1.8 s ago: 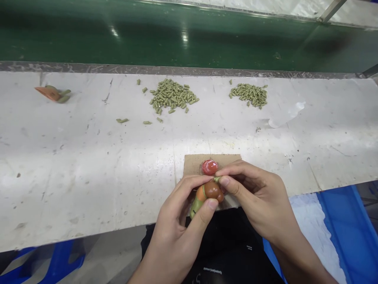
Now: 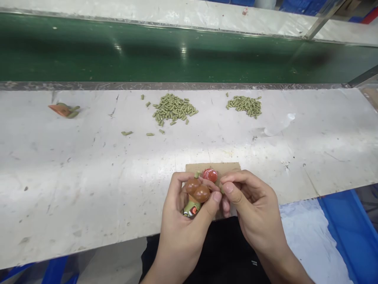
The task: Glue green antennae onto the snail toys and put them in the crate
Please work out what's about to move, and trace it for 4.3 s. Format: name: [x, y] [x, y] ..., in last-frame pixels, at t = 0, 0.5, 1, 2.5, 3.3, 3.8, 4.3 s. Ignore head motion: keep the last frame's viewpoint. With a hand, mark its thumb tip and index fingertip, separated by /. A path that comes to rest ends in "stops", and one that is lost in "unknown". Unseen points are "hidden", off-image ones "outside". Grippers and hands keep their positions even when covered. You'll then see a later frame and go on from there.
brown and green snail toy: [195, 196] [197, 211] [183, 201] [204, 208] [259, 249] [289, 239] [277, 209]
small green antenna: [197, 175] [203, 191] [182, 185] [203, 195] hidden hidden hidden
small green antenna: [221, 186] [221, 211] [212, 174] [215, 196] hidden hidden hidden
left hand: [222, 188]/[207, 186] [220, 207]/[203, 200] [192, 201]/[190, 201] [217, 210]/[214, 203] unknown
right hand: [222, 181]/[222, 182] [218, 207]/[216, 207] [215, 174]/[210, 179] [218, 193]/[215, 195] [273, 263]/[245, 248] [285, 239]/[283, 237] [283, 204]/[286, 207]

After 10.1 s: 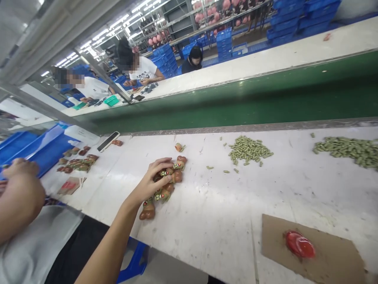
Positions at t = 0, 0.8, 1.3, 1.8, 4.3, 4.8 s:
bunch of snail toys: [164, 184] [181, 177] [181, 171] [182, 164] stops
brown and green snail toy: hidden hidden hidden [223, 212] hidden outside
left hand: [173, 175]/[175, 168] [185, 166]/[183, 160] unknown

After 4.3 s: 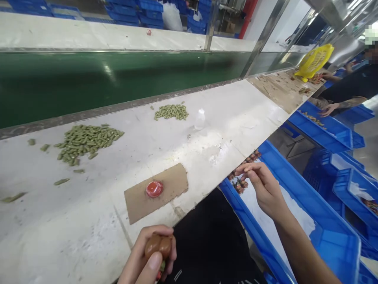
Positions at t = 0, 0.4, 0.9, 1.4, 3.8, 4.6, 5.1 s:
brown and green snail toy: hidden [179, 245] [167, 265] [142, 258] [118, 226] [126, 227] [138, 224]
small green antenna: [233, 174] [200, 225] [185, 247] [166, 209] [174, 183] [152, 188] [148, 199]
right hand: [250, 169]/[244, 172] [198, 218]/[197, 222] [183, 244]/[185, 245] [165, 209]/[164, 210] [174, 180]/[173, 182] [155, 186]/[151, 191] [148, 196]/[146, 198]

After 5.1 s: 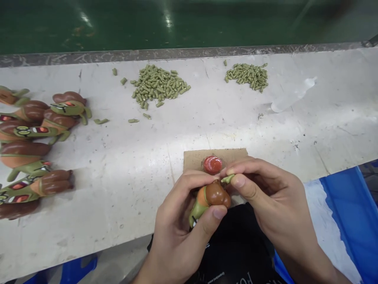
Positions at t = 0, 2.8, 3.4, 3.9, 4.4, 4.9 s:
brown and green snail toy: [210, 201] [231, 248] [196, 253] outside [211, 226] [181, 202]
small green antenna: [227, 179] [234, 230] [195, 238] [221, 283] [208, 206] [175, 185]
small green antenna: hidden [278, 174] [257, 169] [241, 174] [221, 161] [215, 161]
left hand: [223, 199]/[224, 183] [255, 244]/[239, 243] [215, 241]/[201, 249] outside [215, 233]/[218, 217] [185, 202]/[187, 196]
right hand: [226, 175]/[226, 176] [279, 170]/[274, 167] [260, 169]/[256, 169] [247, 172]/[243, 175] [227, 163]/[218, 169] [222, 163]/[216, 172]

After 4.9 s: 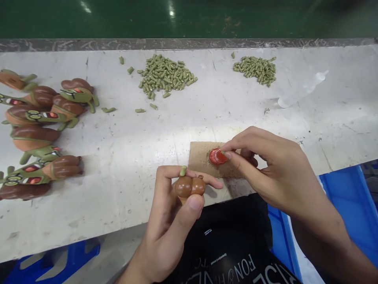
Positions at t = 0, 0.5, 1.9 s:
brown and green snail toy: [189, 188] [192, 186] [210, 191]
small green antenna: [183, 171] [187, 168] [212, 180]
small green antenna: [221, 151] [224, 153] [225, 176]
left hand: [194, 188]/[195, 182] [201, 185]/[197, 178] [224, 194]/[217, 180]
right hand: [229, 153]/[223, 162] [233, 156]/[224, 162] [228, 174]/[225, 174]

